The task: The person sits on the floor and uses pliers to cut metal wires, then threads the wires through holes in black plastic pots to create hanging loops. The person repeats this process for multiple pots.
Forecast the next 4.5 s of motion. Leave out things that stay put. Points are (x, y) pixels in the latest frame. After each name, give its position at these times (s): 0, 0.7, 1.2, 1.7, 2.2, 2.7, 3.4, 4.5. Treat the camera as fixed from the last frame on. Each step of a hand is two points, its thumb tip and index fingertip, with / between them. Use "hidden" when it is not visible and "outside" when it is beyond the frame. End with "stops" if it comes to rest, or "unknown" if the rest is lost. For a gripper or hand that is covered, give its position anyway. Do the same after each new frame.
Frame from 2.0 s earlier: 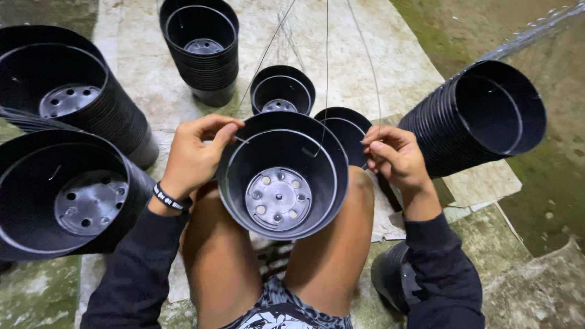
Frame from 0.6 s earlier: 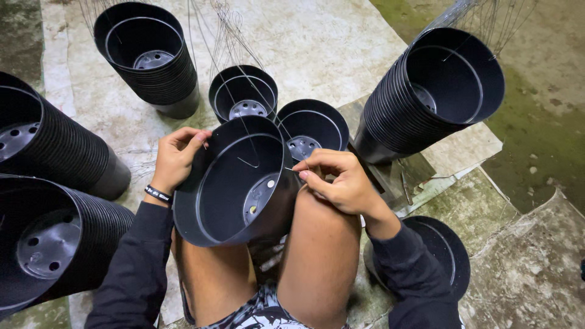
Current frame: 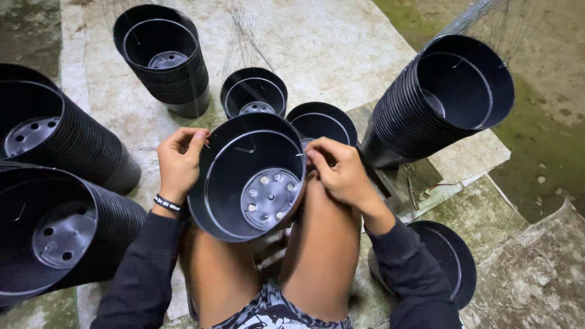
black plastic pot: (247, 176) (243, 178) (237, 178) (240, 175) (243, 175) (244, 174) (235, 173) (255, 194)
three-strand wire hanger: (245, 73) (302, 81) (294, 68) (286, 61) (279, 57) (288, 62) (232, 65) (208, 90)
left hand: (203, 133)/(208, 133) (194, 143)/(197, 142) (196, 147)/(197, 147) (195, 144)/(196, 145) (199, 138)/(201, 139) (195, 138)/(198, 139) (173, 141)/(175, 138) (215, 161)/(208, 160)
right hand: (311, 152)/(307, 151) (289, 132)/(288, 131) (279, 136)/(278, 130) (274, 145)/(284, 135) (272, 142)/(285, 140) (271, 134)/(287, 136) (209, 201)/(202, 189) (287, 173)/(288, 167)

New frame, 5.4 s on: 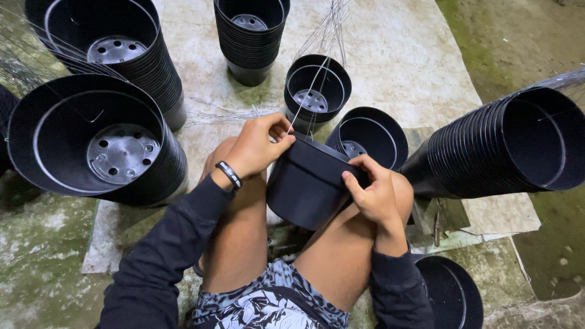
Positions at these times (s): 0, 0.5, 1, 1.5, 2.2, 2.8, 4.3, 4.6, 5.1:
black plastic pot: (311, 181) (314, 178) (310, 161) (305, 157) (312, 154) stops
three-strand wire hanger: (314, 78) (315, 76) (308, 85) (298, 92) (277, 90) (308, 89) (309, 89) (306, 89) (302, 86)
left hand: (292, 139)/(287, 131) (292, 155)/(297, 140) (300, 164)/(299, 150) (301, 182)/(293, 168) (304, 184)/(299, 177) (307, 181)/(302, 172) (304, 175)/(310, 173) (310, 170)/(308, 166) (313, 170)/(311, 169)
right hand: (344, 175)/(349, 168) (346, 179)/(353, 165) (314, 182)/(321, 165) (313, 191)/(316, 179) (315, 176)/(318, 163) (315, 169)/(317, 168) (315, 145)/(315, 151) (314, 156)/(317, 153) (318, 180)/(322, 173)

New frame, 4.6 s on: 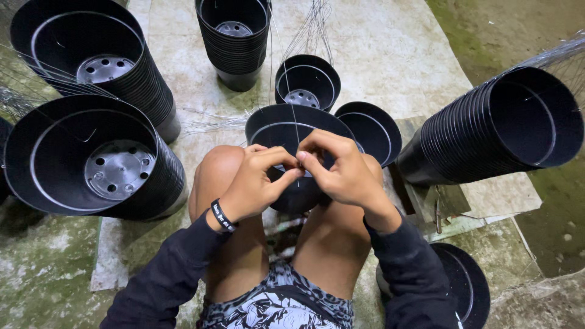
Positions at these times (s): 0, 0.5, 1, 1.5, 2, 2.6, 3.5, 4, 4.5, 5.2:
black plastic pot: (300, 154) (300, 153) (301, 154) (298, 152) (302, 152) (300, 158) (309, 205) (305, 169) (304, 158) (306, 153)
three-strand wire hanger: (286, 91) (282, 89) (284, 88) (286, 88) (289, 89) (289, 88) (340, 53) (324, 48) (340, 89) (337, 87)
left hand: (298, 171)/(296, 168) (302, 171)/(299, 170) (300, 174)/(300, 172) (300, 172)/(300, 173) (302, 170)/(299, 171) (287, 152)/(286, 139) (259, 161)/(256, 156) (281, 161)/(275, 153) (310, 178)/(308, 168) (312, 159)/(310, 159)
right hand: (299, 157)/(303, 154) (307, 181)/(310, 174) (306, 176)/(306, 176) (313, 180)/(310, 175) (301, 184)/(306, 177) (305, 169)/(309, 166) (387, 165)/(377, 172) (371, 142)/(376, 123) (315, 168)/(318, 164) (314, 176)/(316, 171)

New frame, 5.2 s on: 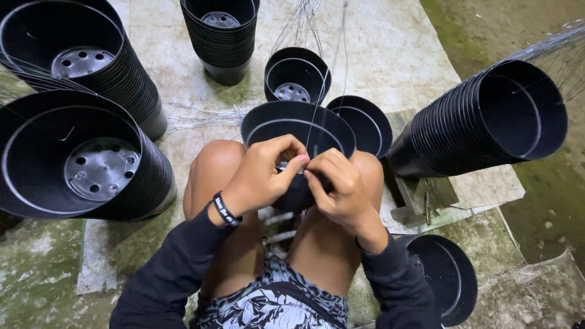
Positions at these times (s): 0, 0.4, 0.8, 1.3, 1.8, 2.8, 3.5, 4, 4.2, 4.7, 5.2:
black plastic pot: (298, 151) (298, 150) (297, 151) (297, 150) (296, 151) (285, 98) (248, 37) (235, 29) (234, 35) (261, 109) (259, 113)
three-strand wire hanger: (329, 82) (332, 87) (329, 88) (333, 85) (342, 75) (352, 65) (339, 19) (343, 14) (337, 19) (289, 38) (262, 33)
left hand: (304, 157)/(302, 157) (308, 153)/(306, 154) (308, 151)/(304, 151) (309, 148)/(304, 150) (310, 156)/(311, 147) (284, 146)/(269, 122) (274, 73)/(267, 77) (276, 79)/(271, 78) (281, 81)/(275, 81) (236, 76)/(214, 56) (220, 85)/(217, 96)
right hand: (307, 174)/(309, 169) (306, 173)/(312, 168) (306, 170)/(309, 168) (305, 185)/(304, 178) (313, 183)/(308, 172) (307, 131)/(314, 131) (293, 71)/(300, 74) (286, 72)/(290, 86) (287, 75)/(290, 87) (301, 98)/(306, 102) (297, 96)/(302, 100)

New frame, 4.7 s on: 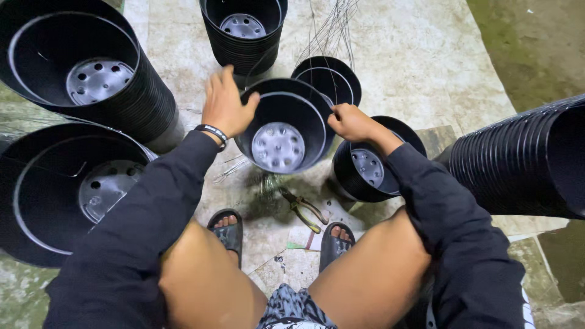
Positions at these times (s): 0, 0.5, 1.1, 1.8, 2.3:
black plastic pot: (284, 127) (282, 132) (286, 139) (286, 153) (265, 206)
three-strand wire hanger: (320, 50) (291, 45) (279, 53) (250, 97) (236, 118)
left hand: (260, 97)/(236, 73) (242, 101)/(238, 111) (248, 110)/(241, 118) (248, 127)/(242, 121) (235, 79)/(243, 96)
right hand: (329, 117)/(335, 120) (326, 115)/(330, 118) (323, 113)/(336, 111) (292, 191)/(270, 170) (277, 248)/(268, 235)

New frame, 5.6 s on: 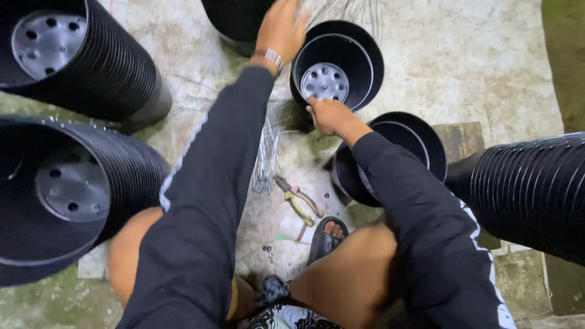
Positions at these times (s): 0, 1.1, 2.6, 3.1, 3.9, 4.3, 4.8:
black plastic pot: (336, 69) (296, 120) stops
three-strand wire hanger: (324, 11) hidden hidden hidden hidden (338, 13) (338, 13)
thin metal wire hanger: hidden hidden (258, 165) (265, 200) (264, 154) (266, 155) (259, 153)
left hand: (314, 2)/outside (253, 181)/(251, 182) (255, 185)/(254, 188) (283, 262)/(283, 262) (276, 155)/(277, 157) (269, 140)/(271, 145) (247, 118)/(252, 121)
right hand: (303, 107)/(307, 98) outside (252, 197)/(242, 193) (250, 195)/(251, 203) (276, 162)/(274, 162) (271, 169)/(270, 172) (288, 183)/(288, 183)

